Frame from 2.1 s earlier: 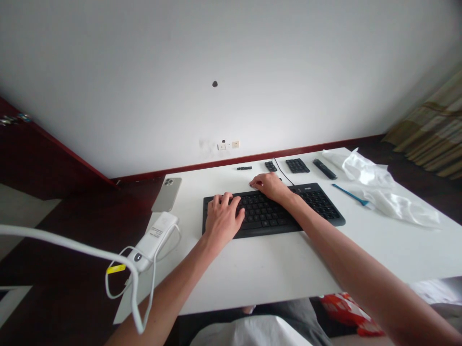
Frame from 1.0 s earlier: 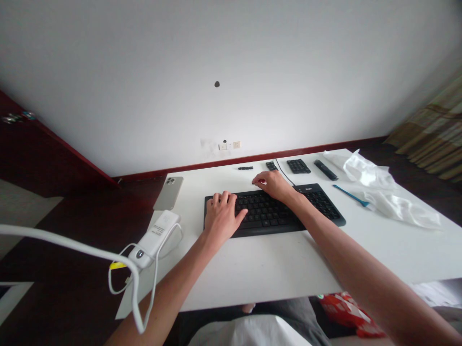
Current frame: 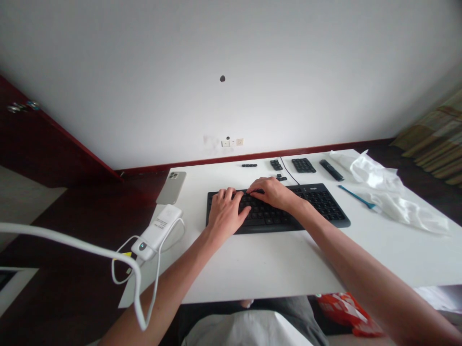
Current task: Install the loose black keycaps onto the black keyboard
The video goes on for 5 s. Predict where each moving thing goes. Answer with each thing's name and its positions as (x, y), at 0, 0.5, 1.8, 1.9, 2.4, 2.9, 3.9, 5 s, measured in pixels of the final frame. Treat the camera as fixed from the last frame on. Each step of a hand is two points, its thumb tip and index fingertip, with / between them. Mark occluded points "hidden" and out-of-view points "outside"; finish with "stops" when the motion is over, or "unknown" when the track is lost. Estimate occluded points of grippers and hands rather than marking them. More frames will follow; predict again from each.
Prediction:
black keycap: (243, 165) (243, 165) (240, 166) (237, 167) (258, 186) (258, 188) (254, 191) (254, 192)
right hand: (253, 193)/(247, 195) (256, 195)/(249, 198) (241, 166)/(240, 166) (240, 169)/(239, 168) (261, 186)/(260, 187) (262, 189)/(260, 189) (260, 193)/(255, 193) (259, 194)/(254, 197)

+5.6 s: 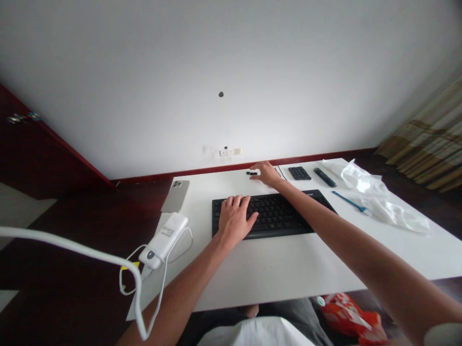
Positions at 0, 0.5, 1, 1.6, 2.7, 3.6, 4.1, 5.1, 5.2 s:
black keycap: (248, 173) (246, 174) (259, 188) (258, 187) (264, 196) stops
black keycap: (252, 173) (249, 173) (262, 186) stops
right hand: (251, 177)/(249, 170) (248, 175)/(247, 174) (261, 190)/(259, 188) (260, 187)/(257, 187) (266, 198)/(261, 198) (265, 198)/(263, 202) (265, 198)/(260, 197) (270, 201)/(264, 204) (270, 201)/(264, 204)

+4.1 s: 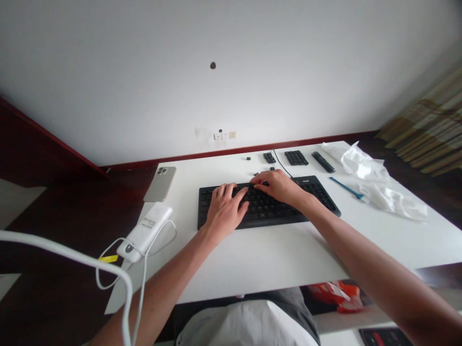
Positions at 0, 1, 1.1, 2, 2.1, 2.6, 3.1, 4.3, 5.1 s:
black keycap: (256, 174) (256, 174) (256, 174) (257, 173) (256, 173) (258, 175) (261, 176) (260, 185) (258, 184)
left hand: (246, 202)/(247, 189) (247, 202)/(247, 189) (247, 202)/(247, 189) (255, 195)/(255, 188) stops
right hand: (256, 185)/(251, 184) (261, 189)/(255, 192) (261, 188)/(255, 192) (258, 173)/(254, 174) (257, 174)/(254, 175) (261, 174)/(256, 175) (265, 178)/(259, 175) (263, 185)/(257, 187) (262, 185)/(257, 189)

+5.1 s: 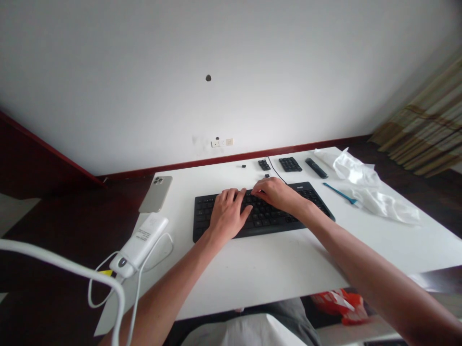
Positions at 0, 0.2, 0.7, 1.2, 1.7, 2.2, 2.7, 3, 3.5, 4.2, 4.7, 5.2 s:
black keycap: (244, 166) (244, 166) (244, 166) (244, 166) (244, 166) (244, 166) (244, 166) (244, 166) (244, 166) (258, 166) (275, 174) (262, 192)
left hand: (250, 205)/(247, 190) (250, 205)/(247, 190) (250, 206)/(247, 190) (250, 206)/(250, 193) (251, 206)/(247, 187) (251, 206)/(247, 187) (251, 206)/(247, 187) (251, 207)/(247, 188) (265, 216)/(257, 197) (262, 212)/(256, 196) stops
right hand: (257, 193)/(252, 197) (256, 193)/(253, 197) (262, 186)/(256, 185) (262, 189)/(255, 188) (258, 193)/(251, 194) (257, 193)/(251, 194) (258, 194)/(253, 200) (260, 194)/(254, 200) (257, 166)/(250, 163) (260, 169)/(256, 166) (276, 177)/(277, 174) (264, 193)/(260, 194)

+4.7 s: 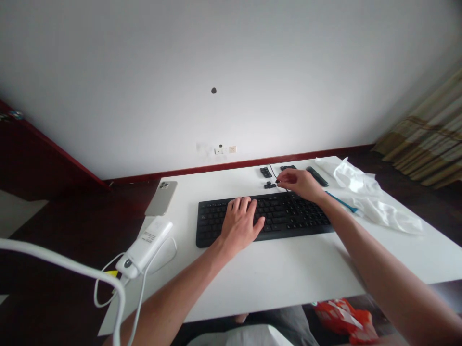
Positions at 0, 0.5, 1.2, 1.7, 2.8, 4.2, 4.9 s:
black keycap: (277, 182) (264, 199) (262, 196) (261, 199) (268, 194) hidden hidden
left hand: (265, 218)/(259, 202) (264, 218)/(259, 202) (264, 218)/(258, 201) (264, 218)/(258, 201) (271, 228)/(263, 203) unknown
right hand: (277, 185)/(279, 181) (266, 199)/(262, 201) (265, 196)/(260, 196) (264, 199)/(259, 199) (273, 191)/(266, 194) (266, 166)/(262, 166) (264, 168)/(262, 168)

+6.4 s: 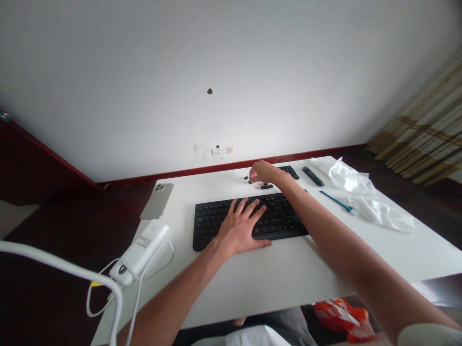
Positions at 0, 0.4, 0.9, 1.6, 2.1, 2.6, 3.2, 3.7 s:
black keycap: (250, 182) (251, 182) (251, 179) (283, 199) (281, 199) (284, 203) (281, 203) hidden
right hand: (254, 180)/(251, 181) (258, 183)/(251, 181) (255, 178)/(251, 179) (286, 202)/(282, 202) (285, 203)/(281, 204) (285, 206)/(281, 202) (284, 203)/(278, 195) (265, 179)/(260, 175)

